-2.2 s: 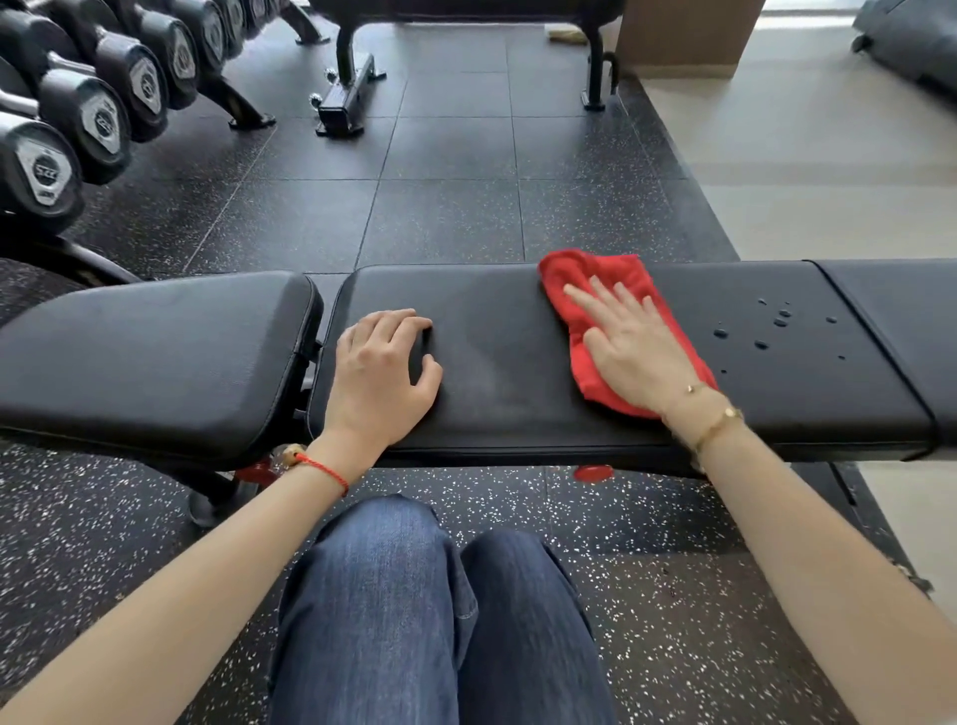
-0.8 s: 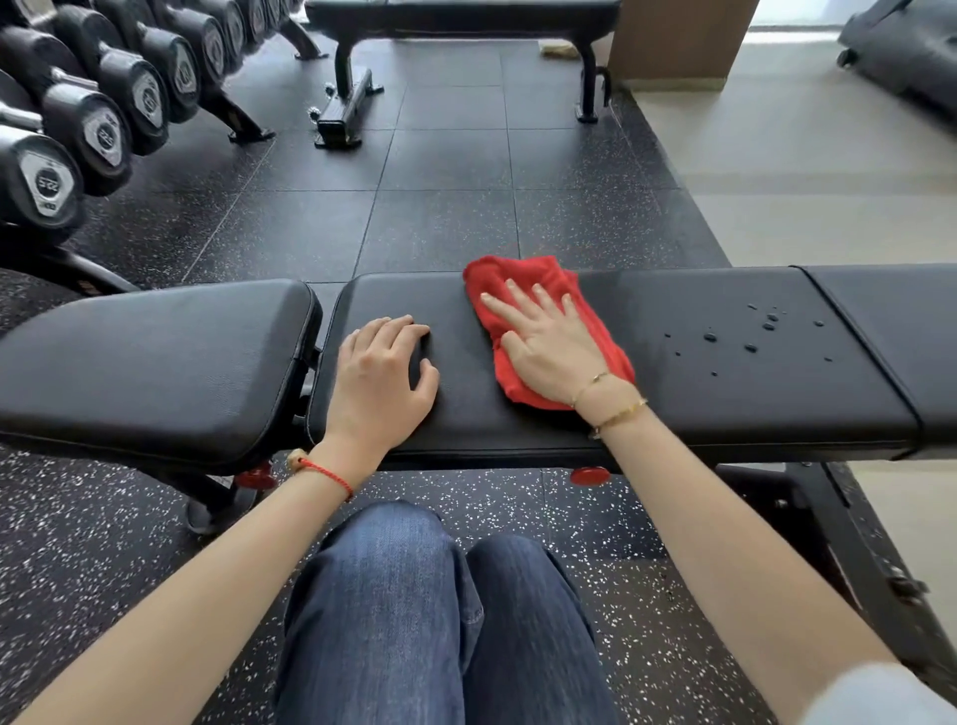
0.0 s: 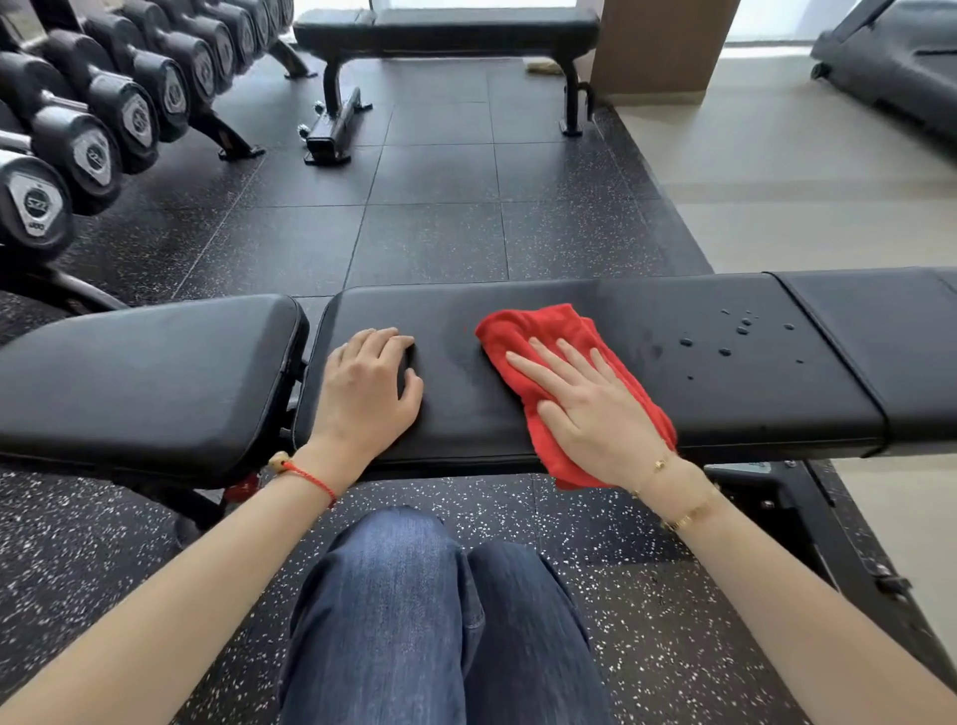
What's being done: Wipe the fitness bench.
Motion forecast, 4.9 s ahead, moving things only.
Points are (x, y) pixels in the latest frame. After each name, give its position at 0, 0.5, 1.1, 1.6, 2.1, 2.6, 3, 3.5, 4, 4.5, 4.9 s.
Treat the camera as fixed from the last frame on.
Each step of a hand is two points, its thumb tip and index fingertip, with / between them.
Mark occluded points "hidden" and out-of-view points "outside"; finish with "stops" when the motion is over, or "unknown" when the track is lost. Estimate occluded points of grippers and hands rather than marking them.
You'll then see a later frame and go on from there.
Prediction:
red cleaning cloth: (573, 392) (604, 362) (600, 336) (664, 323) (706, 365) (708, 393) (679, 363) (712, 321) (768, 323) (796, 374) (712, 352)
left hand: (405, 375)/(405, 349) (497, 376)/(495, 343) (496, 377)/(496, 346) (496, 372)/(495, 341) (576, 359)/(579, 326) (586, 374)/(586, 336) (605, 368)/(589, 332) (609, 369)/(590, 338) (606, 372)/(592, 336) (612, 370)/(598, 338) (600, 372)/(596, 335)
right hand: (545, 401)/(512, 353) (577, 365)/(550, 320) (568, 337)/(548, 296) (631, 316)/(620, 280) (676, 356)/(668, 313) (689, 392)/(669, 340) (649, 364)/(626, 317) (681, 324)/(658, 285) (736, 322)/(714, 284) (771, 382)/(733, 337) (684, 364)/(652, 321)

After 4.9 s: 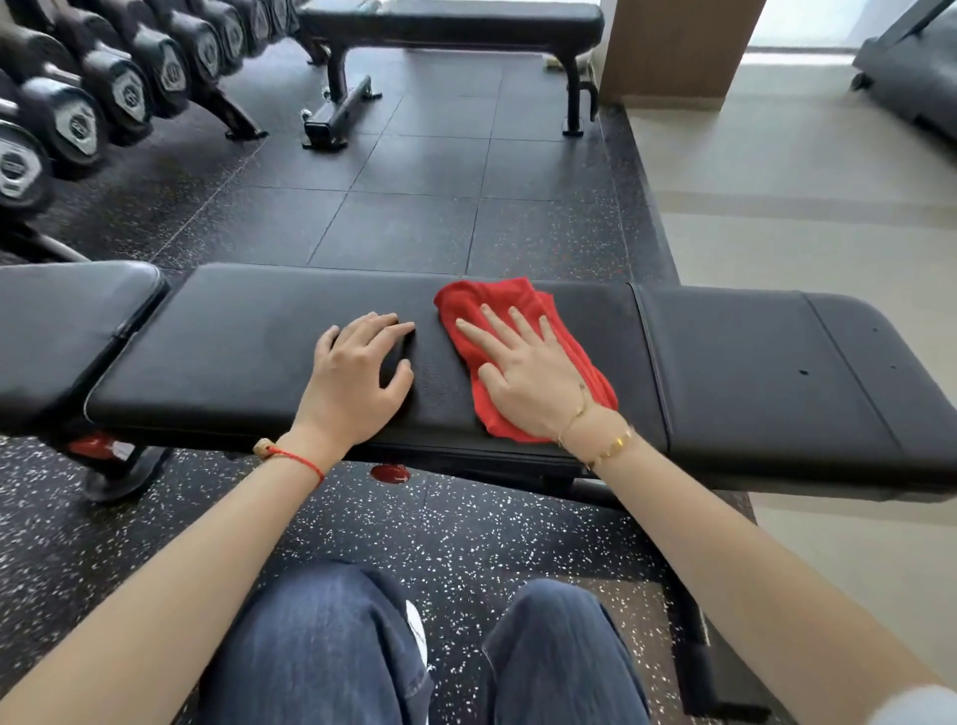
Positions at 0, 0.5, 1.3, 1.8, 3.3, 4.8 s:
red cleaning cloth: (519, 356) (562, 317) (528, 382) (512, 383) (667, 380) (743, 395)
left hand: (403, 364)/(408, 327) (403, 362)/(408, 325) (402, 363)/(408, 326) (402, 364)/(408, 327) (400, 364)/(406, 327) (627, 379)/(625, 344)
right hand: (485, 365)/(462, 318) (524, 311)/(512, 274) (494, 397)/(463, 345) (466, 391)/(458, 340) (640, 378)/(622, 326) (711, 394)/(693, 341)

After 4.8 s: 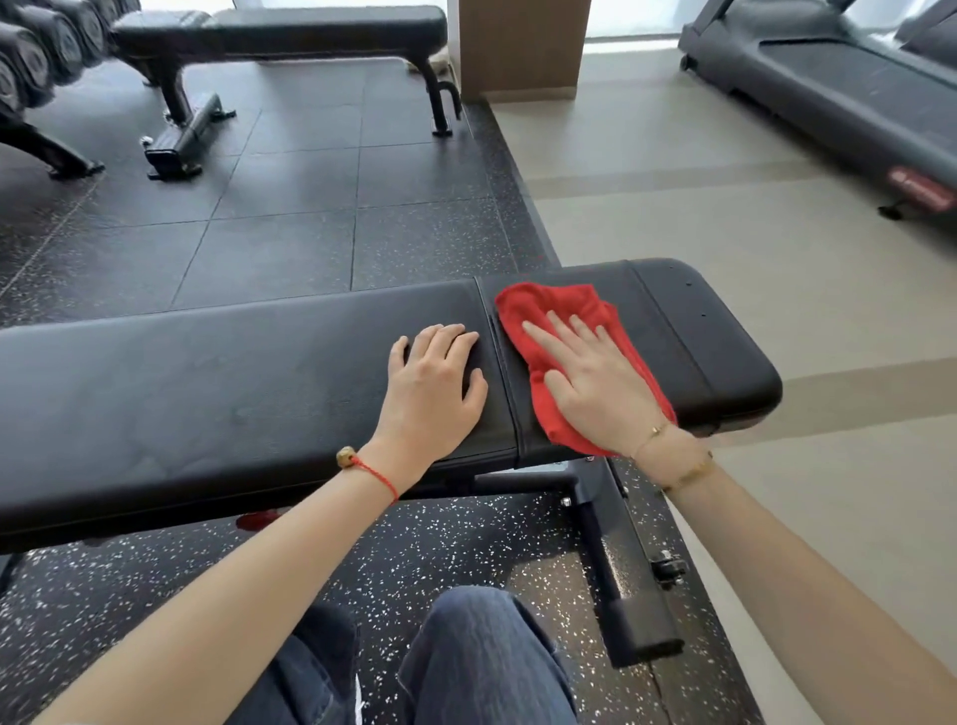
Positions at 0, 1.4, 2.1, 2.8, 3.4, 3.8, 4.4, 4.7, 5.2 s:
red cleaning cloth: (579, 365) (606, 328) (711, 367) (688, 353) (620, 318) (549, 350) (573, 381) (686, 333) (704, 331)
right hand: (551, 370)/(529, 322) (583, 325)/(563, 284) (685, 358)/(678, 314) (659, 351)/(642, 307) (589, 312)/(575, 276) (514, 350)/(495, 309) (535, 379)/(519, 330) (656, 320)/(649, 283) (676, 314)/(668, 280)

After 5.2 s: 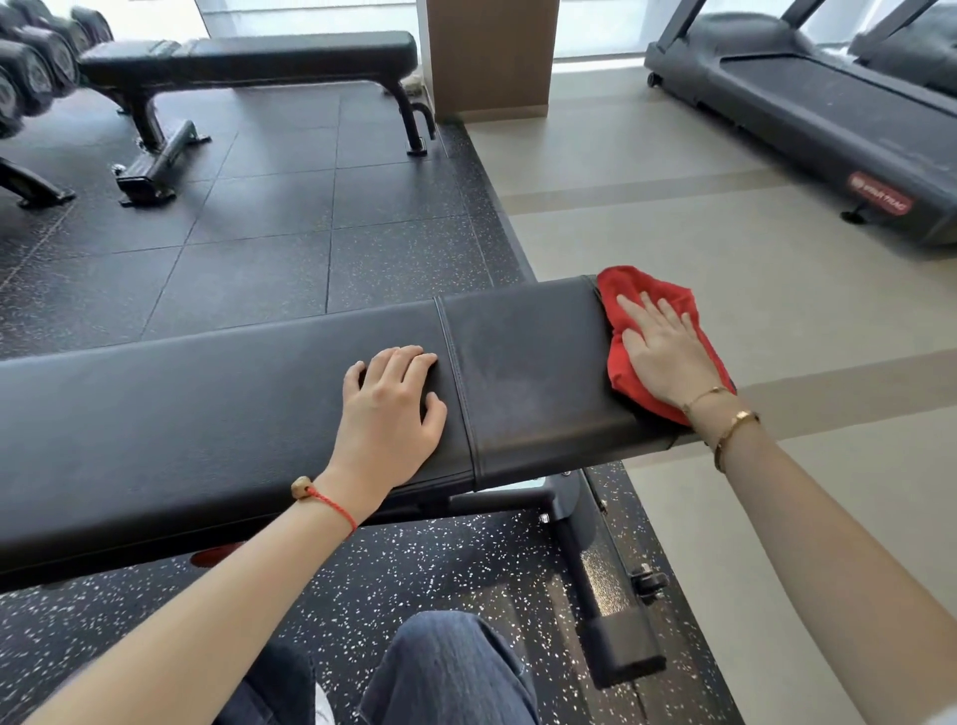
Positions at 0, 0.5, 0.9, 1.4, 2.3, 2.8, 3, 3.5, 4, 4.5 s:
red cleaning cloth: (661, 342) (668, 377) (521, 416) (530, 355) (494, 330) (441, 338) (387, 407) (380, 365) (410, 343) (403, 377)
left hand: (427, 396)/(428, 364) (427, 397)/(425, 365) (428, 398)/(428, 363) (428, 396)/(427, 362) (422, 397)/(426, 364) (271, 425)/(276, 387) (267, 428)/(272, 390) (266, 428)/(273, 393) (213, 436)/(219, 407) (174, 437)/(176, 407)
right hand: (632, 327)/(624, 293) (634, 370)/(616, 326) (488, 419)/(464, 370) (494, 353)/(477, 314) (458, 331)/(438, 296) (398, 340)/(386, 302) (347, 421)/(314, 375) (336, 371)/(317, 327) (370, 344)/(356, 304) (373, 381)/(350, 336)

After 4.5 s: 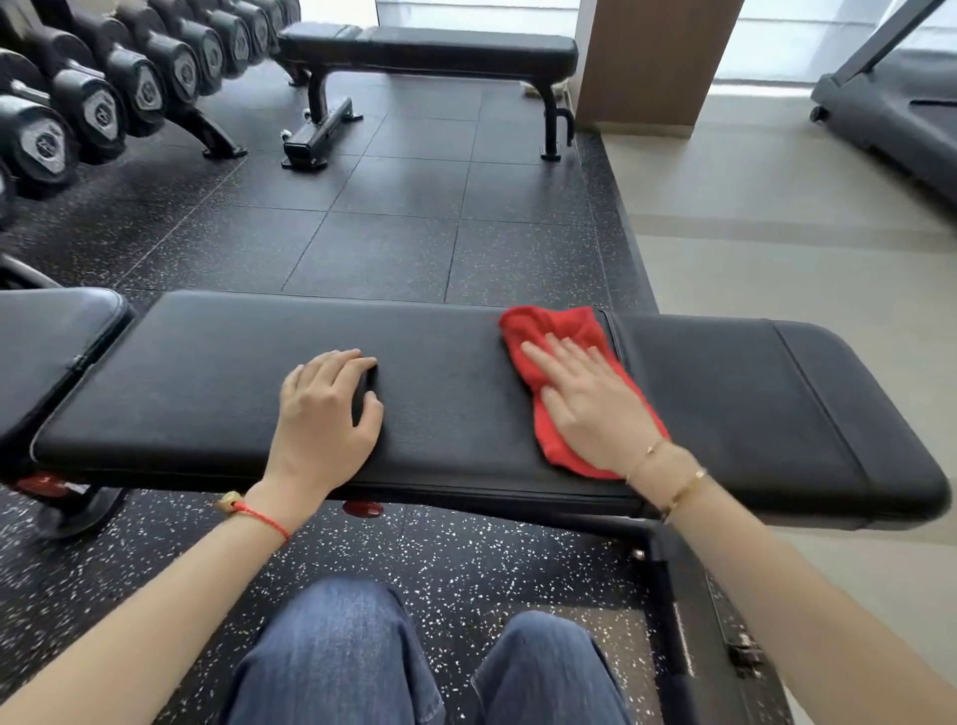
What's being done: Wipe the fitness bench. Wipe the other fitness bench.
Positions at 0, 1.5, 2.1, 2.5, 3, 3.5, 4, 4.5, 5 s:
red cleaning cloth: (579, 389) (584, 377) (505, 377) (501, 379) (490, 388) (474, 49) hidden hidden hidden
left hand: (370, 396)/(369, 369) (369, 399)/(368, 368) (368, 398)/(369, 372) (379, 401)/(389, 384) (367, 386)/(384, 360) (149, 27)/outside unknown
right hand: (549, 386)/(533, 337) (545, 368)/(540, 323) (501, 364)/(531, 316) (488, 379)/(526, 354) (477, 382)/(491, 361) (440, 62)/(494, 6) unknown

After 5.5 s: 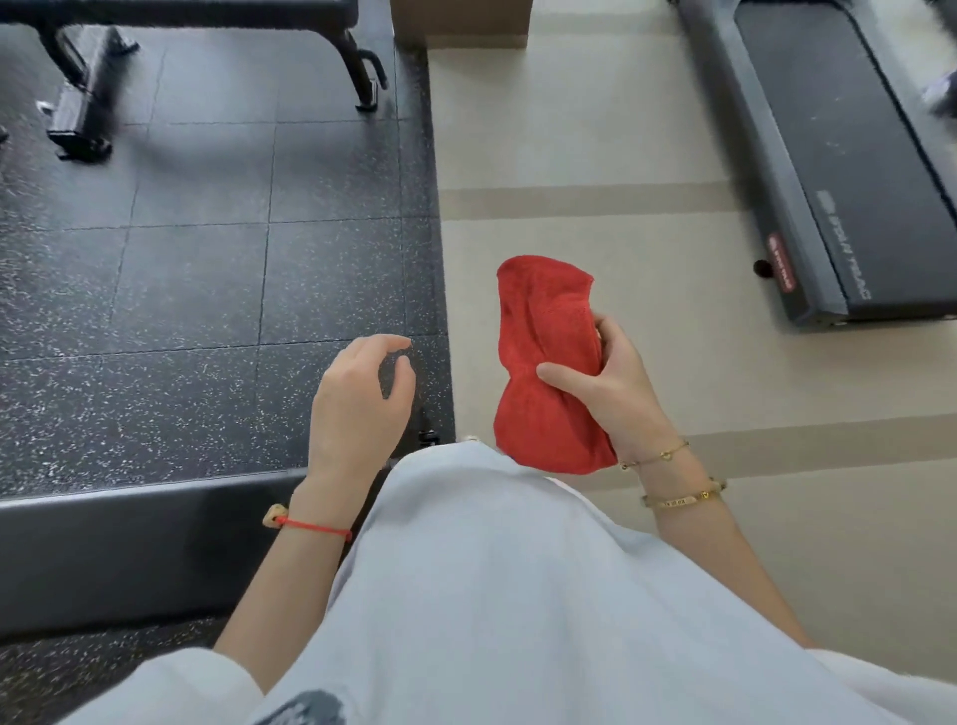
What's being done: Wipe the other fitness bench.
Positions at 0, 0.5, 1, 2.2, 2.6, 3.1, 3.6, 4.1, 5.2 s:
red cleaning cloth: (552, 365) (436, 142) outside outside outside outside outside outside outside
left hand: (397, 362)/(404, 345) (304, 159)/(307, 151) outside outside outside outside outside outside outside
right hand: (537, 369)/(561, 321) (426, 145)/(434, 109) outside outside outside outside outside outside outside

